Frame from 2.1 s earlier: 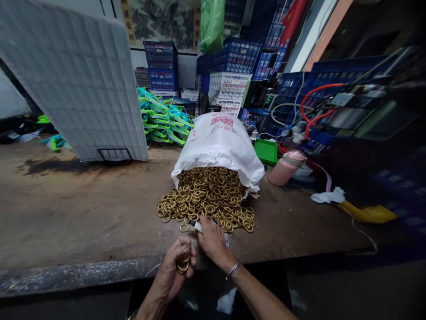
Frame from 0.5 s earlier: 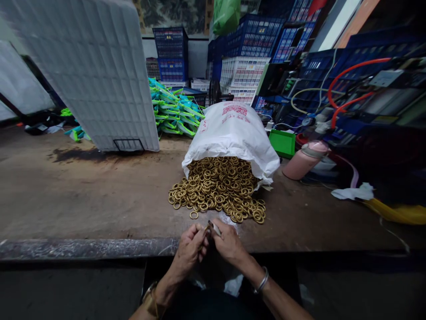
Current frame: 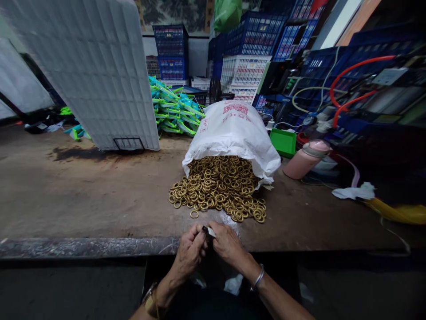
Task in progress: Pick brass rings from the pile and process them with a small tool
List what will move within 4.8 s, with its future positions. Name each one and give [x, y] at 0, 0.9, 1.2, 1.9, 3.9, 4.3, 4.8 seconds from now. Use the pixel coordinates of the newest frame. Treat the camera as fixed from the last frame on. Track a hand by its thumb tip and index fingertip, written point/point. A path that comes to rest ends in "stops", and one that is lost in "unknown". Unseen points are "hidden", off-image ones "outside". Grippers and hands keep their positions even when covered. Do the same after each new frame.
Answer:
small white-handled cutting tool: [210, 232] [196, 214] [206, 226] [213, 226] [222, 214] [229, 227] [222, 228]
brass ring: [194, 214] [193, 218] [195, 229] [202, 236] hidden hidden hidden
brass ring: hidden hidden hidden hidden [215, 212] [212, 232] [211, 236]
left hand: [207, 232]/[205, 241] [182, 225]/[183, 230] [194, 225]/[195, 229] [200, 232]/[200, 243] [220, 270]/[217, 283] [208, 232]/[207, 230] [213, 237]/[212, 246]
right hand: [218, 236]/[209, 233] [202, 219]/[198, 214] [204, 227]/[202, 227] [205, 225]/[207, 234] [214, 212]/[214, 217] [215, 227]/[216, 234] [213, 228]/[216, 237]

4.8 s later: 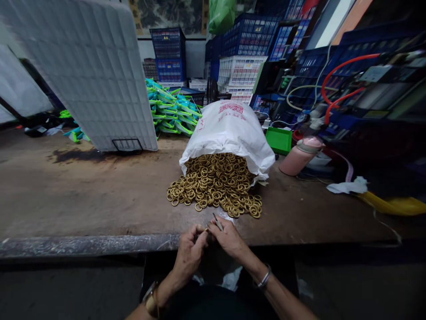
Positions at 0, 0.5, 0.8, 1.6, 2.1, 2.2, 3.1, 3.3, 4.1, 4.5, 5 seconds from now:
small white-handled cutting tool: [218, 223] [218, 224] [209, 231] [205, 208] [207, 209] [209, 212] [215, 213] [214, 214] [208, 222] [209, 224] [204, 225]
brass ring: [207, 230] [205, 228] [202, 230] [194, 230] [188, 231] hidden hidden hidden hidden hidden hidden
brass ring: hidden hidden hidden hidden hidden [201, 215] [203, 218] [203, 219] [201, 221] [201, 222] [197, 224]
left hand: [208, 231]/[208, 240] [201, 227]/[203, 235] [202, 227]/[201, 234] [193, 227]/[194, 229] [190, 216]/[190, 219] [193, 215]/[193, 215] [204, 218]/[203, 226] [202, 219]/[201, 227] [203, 222]/[201, 232] [200, 221]/[201, 230] [199, 221]/[198, 230]
right hand: [209, 223]/[212, 232] [211, 223]/[212, 232] [213, 236]/[205, 236] [210, 212]/[204, 202] [211, 213]/[204, 208] [211, 215]/[204, 211] [205, 213]/[207, 218] [206, 212]/[207, 218] [214, 227]/[207, 225] [213, 227]/[206, 226] [212, 230]/[203, 227]

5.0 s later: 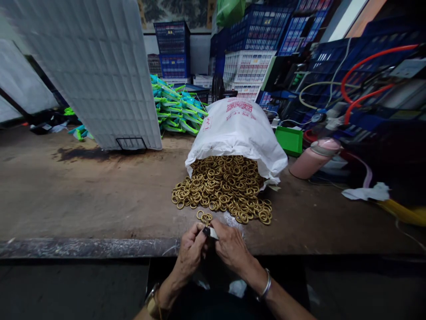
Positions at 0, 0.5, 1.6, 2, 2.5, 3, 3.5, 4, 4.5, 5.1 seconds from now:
small white-handled cutting tool: [212, 232] [212, 232] [210, 214] [221, 215] [219, 216] [221, 211] [224, 211] [215, 221] [214, 221] [219, 213]
left hand: [207, 229]/[206, 237] [207, 230]/[206, 239] [190, 223]/[192, 228] [206, 217]/[204, 214] [205, 213]/[205, 217] [209, 215]/[209, 219] [209, 216]/[208, 222] [210, 217]/[207, 223] [210, 218]/[207, 225] [205, 214]/[206, 221]
right hand: [220, 237]/[211, 233] [218, 237]/[209, 234] [211, 216]/[209, 217] [214, 213]/[214, 219] [215, 214]/[217, 221] [212, 209]/[216, 218] [215, 209]/[217, 218] [222, 228]/[214, 225] [220, 226]/[212, 225] [211, 210]/[211, 221]

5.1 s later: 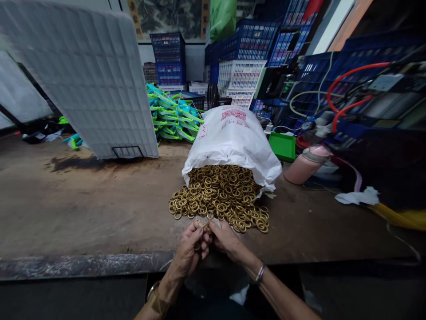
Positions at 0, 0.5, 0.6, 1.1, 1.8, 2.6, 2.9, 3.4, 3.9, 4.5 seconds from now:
small white-handled cutting tool: [217, 223] [216, 227] [215, 228] [216, 224] [211, 234] [207, 230] [212, 225] [207, 226] [217, 227] [216, 231]
bunch of brass rings: hidden [195, 251] [196, 250] [197, 252] [198, 254] [196, 254] [184, 250] [181, 251] hidden hidden
brass ring: hidden hidden hidden hidden hidden hidden [205, 231] [206, 233] [205, 238] [203, 239]
left hand: [202, 226]/[203, 232] [200, 226]/[201, 229] [201, 227]/[201, 231] [204, 230]/[204, 234] [202, 231]/[200, 235] [201, 235]/[199, 237] [187, 230]/[189, 236] [182, 229]/[184, 239] [204, 241]/[207, 238] [201, 237]/[202, 244]
right hand: [209, 220]/[209, 232] [207, 224]/[207, 231] [206, 224]/[206, 231] [206, 224]/[210, 232] [215, 238]/[208, 238] [217, 233]/[212, 230] [218, 229]/[213, 226] [212, 230]/[208, 226] [207, 234]/[206, 231] [203, 233]/[206, 239]

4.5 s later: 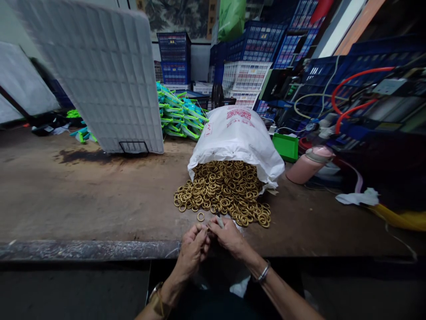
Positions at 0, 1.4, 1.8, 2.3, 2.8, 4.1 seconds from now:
small white-handled cutting tool: [220, 222] [211, 227] [202, 214] [214, 212] [217, 223] [216, 227]
brass ring: [201, 217] [201, 217] [200, 219] [204, 216] [203, 229] [215, 238]
left hand: [206, 227]/[207, 234] [208, 232]/[204, 240] [188, 224]/[191, 230] [194, 223]/[193, 226] [203, 229]/[205, 233] [212, 236]/[210, 246]
right hand: [207, 223]/[211, 230] [219, 232]/[211, 230] [203, 217]/[204, 215] [208, 215]/[208, 217] [205, 222]/[208, 227] [221, 234]/[215, 231]

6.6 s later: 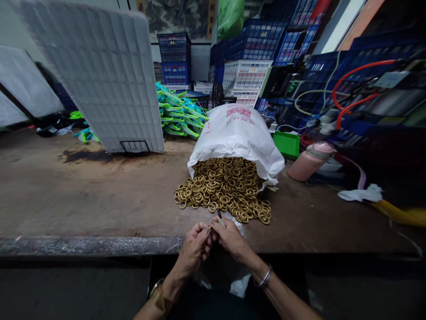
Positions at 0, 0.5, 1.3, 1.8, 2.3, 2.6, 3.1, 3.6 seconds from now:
small white-handled cutting tool: [221, 220] [213, 230] [215, 215] [212, 210] [224, 217] [227, 217] [229, 220] [228, 224]
bunch of brass rings: hidden hidden [194, 248] [189, 245] [192, 242] [193, 241] [200, 240] [203, 239]
brass ring: [210, 228] [206, 230] [201, 231] hidden hidden hidden hidden hidden
brass ring: hidden hidden hidden hidden [215, 219] [216, 225] [217, 232] [216, 230]
left hand: [209, 227]/[208, 234] [205, 226]/[203, 232] [197, 228]/[198, 237] [193, 228]/[196, 230] [196, 228]/[195, 230] [199, 225]/[199, 227] [216, 233]/[216, 230] [217, 233]/[217, 238]
right hand: [211, 222]/[212, 232] [216, 235]/[210, 236] [221, 220]/[215, 216] [216, 212]/[213, 209] [219, 218]/[220, 221] [219, 223]/[220, 223] [220, 234]/[219, 227] [219, 223]/[221, 230]

